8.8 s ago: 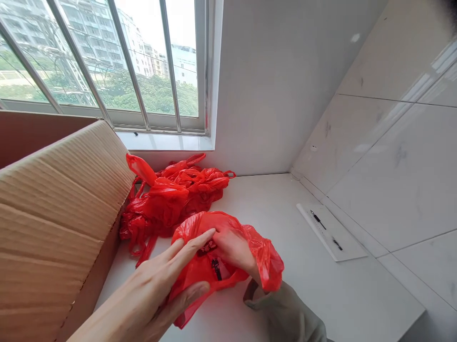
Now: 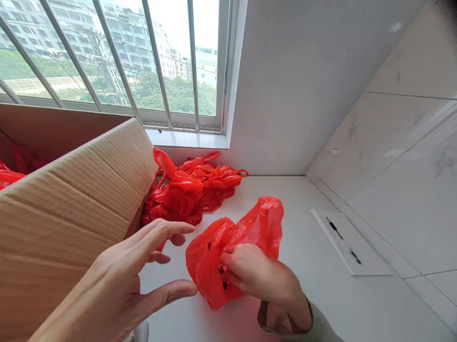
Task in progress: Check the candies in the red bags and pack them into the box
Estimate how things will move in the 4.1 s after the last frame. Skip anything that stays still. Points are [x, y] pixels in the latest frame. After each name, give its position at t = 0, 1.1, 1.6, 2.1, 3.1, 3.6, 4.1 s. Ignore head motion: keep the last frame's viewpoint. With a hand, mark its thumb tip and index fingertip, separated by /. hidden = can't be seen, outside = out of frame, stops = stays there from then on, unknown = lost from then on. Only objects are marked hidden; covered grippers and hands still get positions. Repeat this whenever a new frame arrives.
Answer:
red plastic bag of candies: [228, 255] [245, 260] [238, 251] [248, 255] [251, 253] [249, 261] [240, 284]
right hand: [226, 273]/[220, 280] [339, 198]/[337, 197] [323, 203]/[327, 189] [335, 203]/[335, 201] [342, 216]/[335, 211] [262, 302]/[237, 309] [271, 230]/[271, 236]

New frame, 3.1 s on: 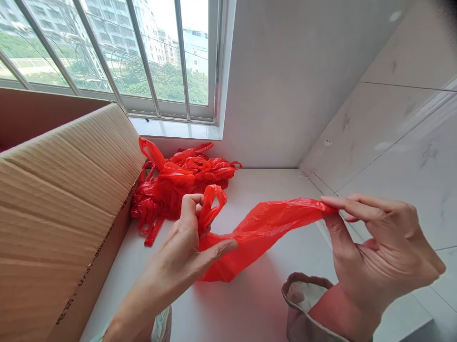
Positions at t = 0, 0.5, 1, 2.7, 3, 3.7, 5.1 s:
red plastic bag of candies: [239, 245] [233, 256] [228, 278] [254, 241] [247, 228] [236, 244] outside
right hand: [330, 206]/[323, 201] [246, 295]/[218, 305] [259, 222]/[259, 227] [295, 189]/[294, 191] [294, 184]/[292, 186] [263, 221]/[253, 215] unknown

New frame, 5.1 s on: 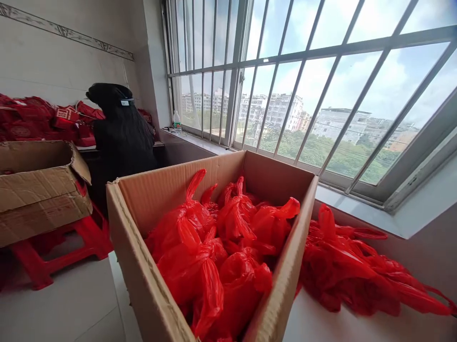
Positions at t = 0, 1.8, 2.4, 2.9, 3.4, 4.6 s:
red plastic bag of candies: hidden [304, 255] [320, 270] outside outside outside

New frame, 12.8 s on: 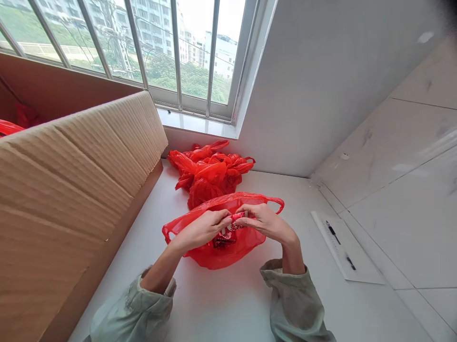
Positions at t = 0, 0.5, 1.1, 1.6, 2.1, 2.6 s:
left hand: [235, 217]/[227, 230] [238, 223]/[229, 231] [235, 218]/[231, 233] [240, 221]/[239, 221] stops

